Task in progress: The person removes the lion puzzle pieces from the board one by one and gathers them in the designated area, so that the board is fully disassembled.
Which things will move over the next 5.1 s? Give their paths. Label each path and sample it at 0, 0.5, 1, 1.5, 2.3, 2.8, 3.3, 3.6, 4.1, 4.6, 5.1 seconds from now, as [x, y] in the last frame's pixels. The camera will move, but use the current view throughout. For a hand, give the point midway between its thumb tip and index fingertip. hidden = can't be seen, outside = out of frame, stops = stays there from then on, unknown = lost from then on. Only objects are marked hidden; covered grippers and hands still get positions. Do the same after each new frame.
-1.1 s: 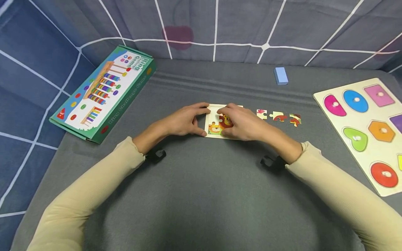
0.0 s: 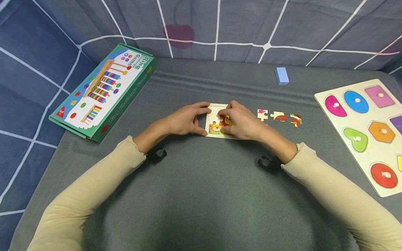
lion face puzzle piece: [225, 120] [225, 118] [225, 117] [226, 116] [237, 114] [253, 116] [269, 121] [275, 125] [284, 129] [281, 130] [280, 130]
right hand: [219, 123] [218, 122] [217, 122] [217, 118] [230, 118] [246, 118] [259, 123] [266, 126] [276, 129] [273, 132] [272, 133]

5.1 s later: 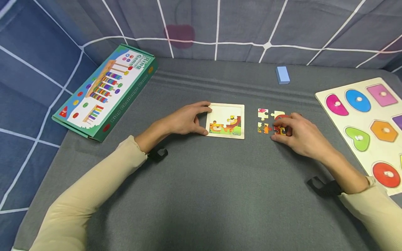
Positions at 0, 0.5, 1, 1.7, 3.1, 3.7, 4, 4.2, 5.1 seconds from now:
right hand: [273, 133] [274, 131] [274, 130] [255, 130] [228, 120] [228, 123] [228, 122] [229, 120] [233, 121]

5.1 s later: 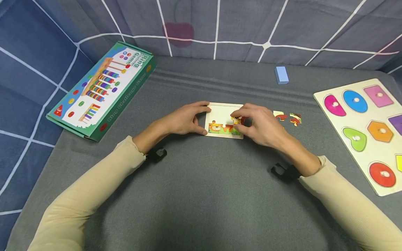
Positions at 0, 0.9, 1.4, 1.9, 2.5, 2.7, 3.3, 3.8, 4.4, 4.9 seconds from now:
lion mane and tail puzzle piece: [237, 121] [260, 122] [277, 127] [294, 134] stops
right hand: [233, 121] [254, 124] [272, 130] [291, 137] [293, 136] [295, 135] [295, 136] [296, 135] [245, 134] [213, 129]

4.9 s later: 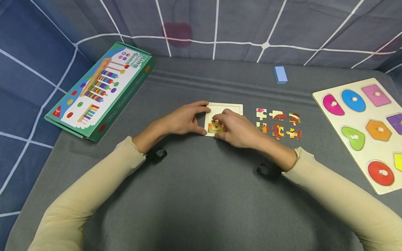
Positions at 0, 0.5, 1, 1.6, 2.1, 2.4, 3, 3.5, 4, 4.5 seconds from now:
lion cub puzzle piece: [214, 128] [214, 127] [214, 127] [214, 126] [219, 126] [223, 127] [232, 129] [248, 136] [259, 139] [262, 142]
right hand: [212, 129] [212, 129] [211, 127] [210, 126] [216, 126] [220, 131] [229, 131] [247, 138] [257, 141] [259, 144]

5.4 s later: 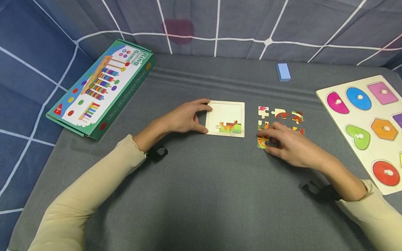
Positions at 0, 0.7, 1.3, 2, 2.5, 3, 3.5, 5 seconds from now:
lion paws and grass puzzle piece: [225, 128] [225, 128] [225, 128] [225, 128] [225, 128] [225, 127] [224, 127] [232, 125]
right hand: [261, 144] [260, 145] [258, 143] [223, 131] [220, 130] [220, 130] [220, 130] [228, 127]

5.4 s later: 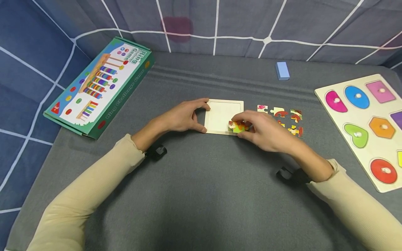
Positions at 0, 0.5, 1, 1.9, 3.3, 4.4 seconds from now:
lion paws and grass puzzle piece: [238, 127] [255, 132] [275, 140] [280, 146] [279, 145] hidden
right hand: [235, 129] [251, 134] [271, 142] [276, 149] [277, 147] [244, 136]

